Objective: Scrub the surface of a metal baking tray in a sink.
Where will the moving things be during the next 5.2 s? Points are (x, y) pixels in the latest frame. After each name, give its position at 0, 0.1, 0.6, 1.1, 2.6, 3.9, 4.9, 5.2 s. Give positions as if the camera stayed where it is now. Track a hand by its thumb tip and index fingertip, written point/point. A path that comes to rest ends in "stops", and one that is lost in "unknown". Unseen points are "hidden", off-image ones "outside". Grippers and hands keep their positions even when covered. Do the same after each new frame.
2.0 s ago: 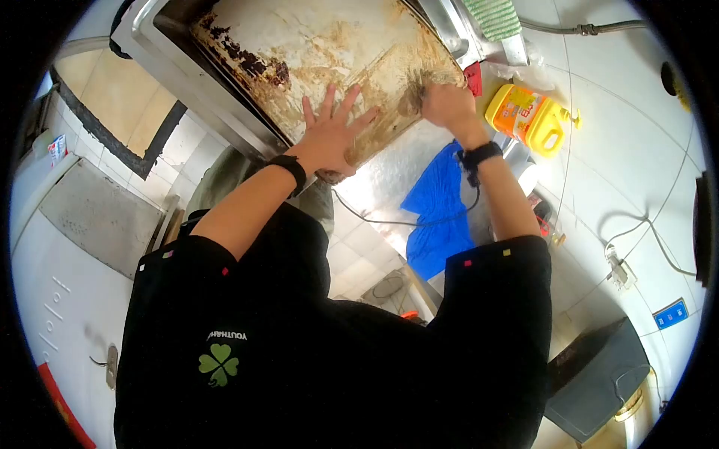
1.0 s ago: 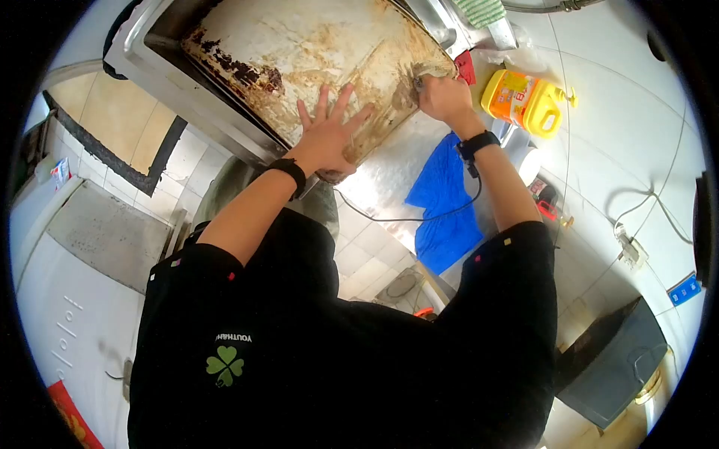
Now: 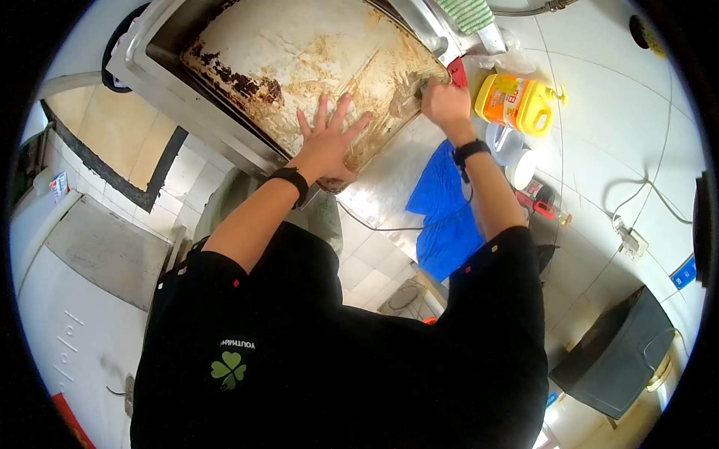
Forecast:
steel wool scrubber: (424, 90) (425, 82) (420, 90) (420, 93) (420, 93) (424, 83) (408, 103) (425, 87)
right hand: (432, 91)/(438, 90) (433, 88)/(440, 87) (427, 100)/(432, 98) (429, 101)/(435, 100) (432, 99)/(439, 101) (429, 96)/(440, 97) (419, 108)/(430, 107) (437, 89)/(445, 95)

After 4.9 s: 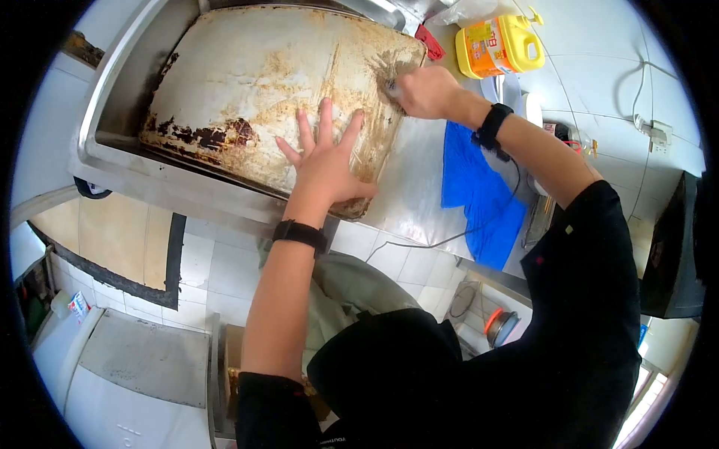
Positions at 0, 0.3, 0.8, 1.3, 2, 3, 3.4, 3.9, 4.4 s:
steel wool scrubber: (393, 88) (402, 64) (398, 60) (397, 72) (402, 78) (413, 51) (411, 64) (395, 55) (394, 83)
right hand: (407, 86)/(419, 82) (415, 60)/(426, 64) (410, 72)/(421, 70) (408, 64)/(424, 66) (412, 71)/(425, 70) (419, 68)/(427, 71) (423, 75)/(433, 81) (404, 62)/(413, 63) (411, 83)/(414, 87)

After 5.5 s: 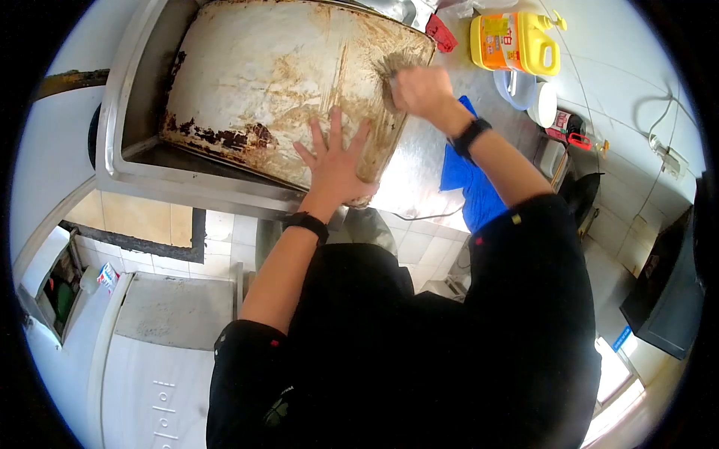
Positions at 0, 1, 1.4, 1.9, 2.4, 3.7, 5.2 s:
steel wool scrubber: (392, 83) (392, 67) (375, 54) (449, 103) (435, 105) (416, 73) (398, 77)
stained metal baking tray: (297, 90) (300, 90) (300, 88) (312, 85) (322, 85) hidden hidden
left hand: (378, 186)/(372, 120) (377, 186)/(371, 120) (379, 187)/(372, 121) (380, 185)/(374, 118) (414, 118)/(416, 76) unknown
right hand: (409, 94)/(415, 96) (401, 69)/(411, 74) (385, 61)/(392, 60) (453, 101)/(448, 104) (441, 103)/(437, 100) (422, 76)/(423, 67) (405, 81)/(403, 72)

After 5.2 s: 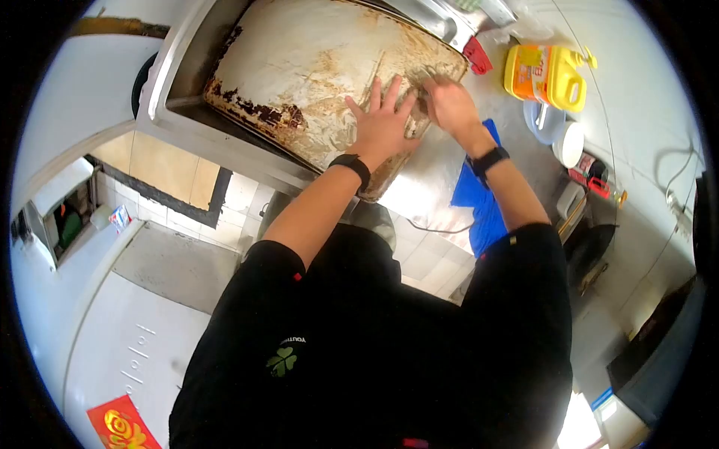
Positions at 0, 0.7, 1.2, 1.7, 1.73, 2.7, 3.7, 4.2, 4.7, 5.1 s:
steel wool scrubber: (427, 86) (461, 89) (450, 87) (440, 97) (442, 90) (426, 97) (438, 83) (439, 75) (434, 70) (472, 108)
right hand: (432, 91)/(432, 83) (463, 89)/(465, 74) (451, 83)/(454, 75) (444, 96)/(441, 89) (445, 92)/(443, 85) (435, 96)/(431, 86) (452, 87)/(447, 78) (447, 78)/(444, 69) (442, 76)/(437, 64) (472, 103)/(473, 99)

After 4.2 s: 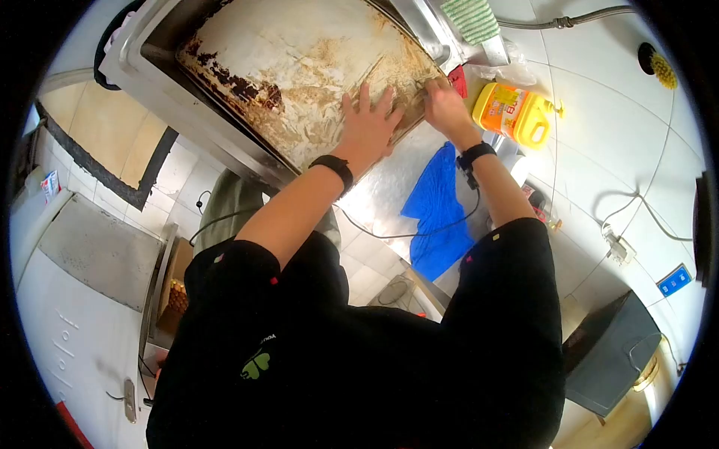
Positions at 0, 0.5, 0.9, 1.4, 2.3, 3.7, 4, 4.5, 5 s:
steel wool scrubber: (428, 92) (423, 86) (452, 128) (410, 170) (371, 243) (381, 166) (375, 161) (377, 157) (379, 153)
stained metal baking tray: (312, 73) (314, 75) (315, 66) (324, 65) (324, 65) (327, 57) stops
right hand: (435, 96)/(434, 88) (429, 93)/(427, 81) (455, 125)/(455, 121) (417, 168)/(417, 165) (374, 245)/(384, 240) (369, 171)/(397, 173) (366, 165)/(382, 175) (375, 162)/(375, 170) (375, 160)/(370, 168)

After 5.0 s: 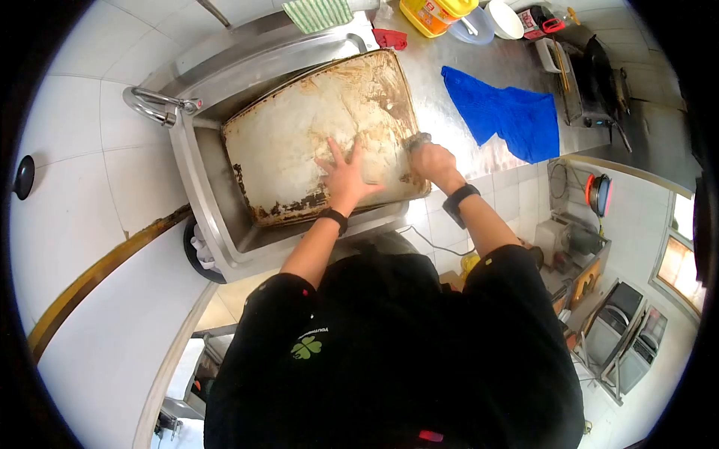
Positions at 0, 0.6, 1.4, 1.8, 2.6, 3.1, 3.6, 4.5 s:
steel wool scrubber: (418, 141) (417, 123) (422, 131) (420, 131) (420, 130) (417, 127) (411, 109) (419, 133)
right hand: (421, 149)/(425, 154) (411, 125)/(419, 128) (419, 131)/(423, 142) (419, 135)/(419, 139) (416, 139)/(418, 143) (420, 139)/(421, 145) (415, 121)/(416, 125) (417, 132)/(415, 137)

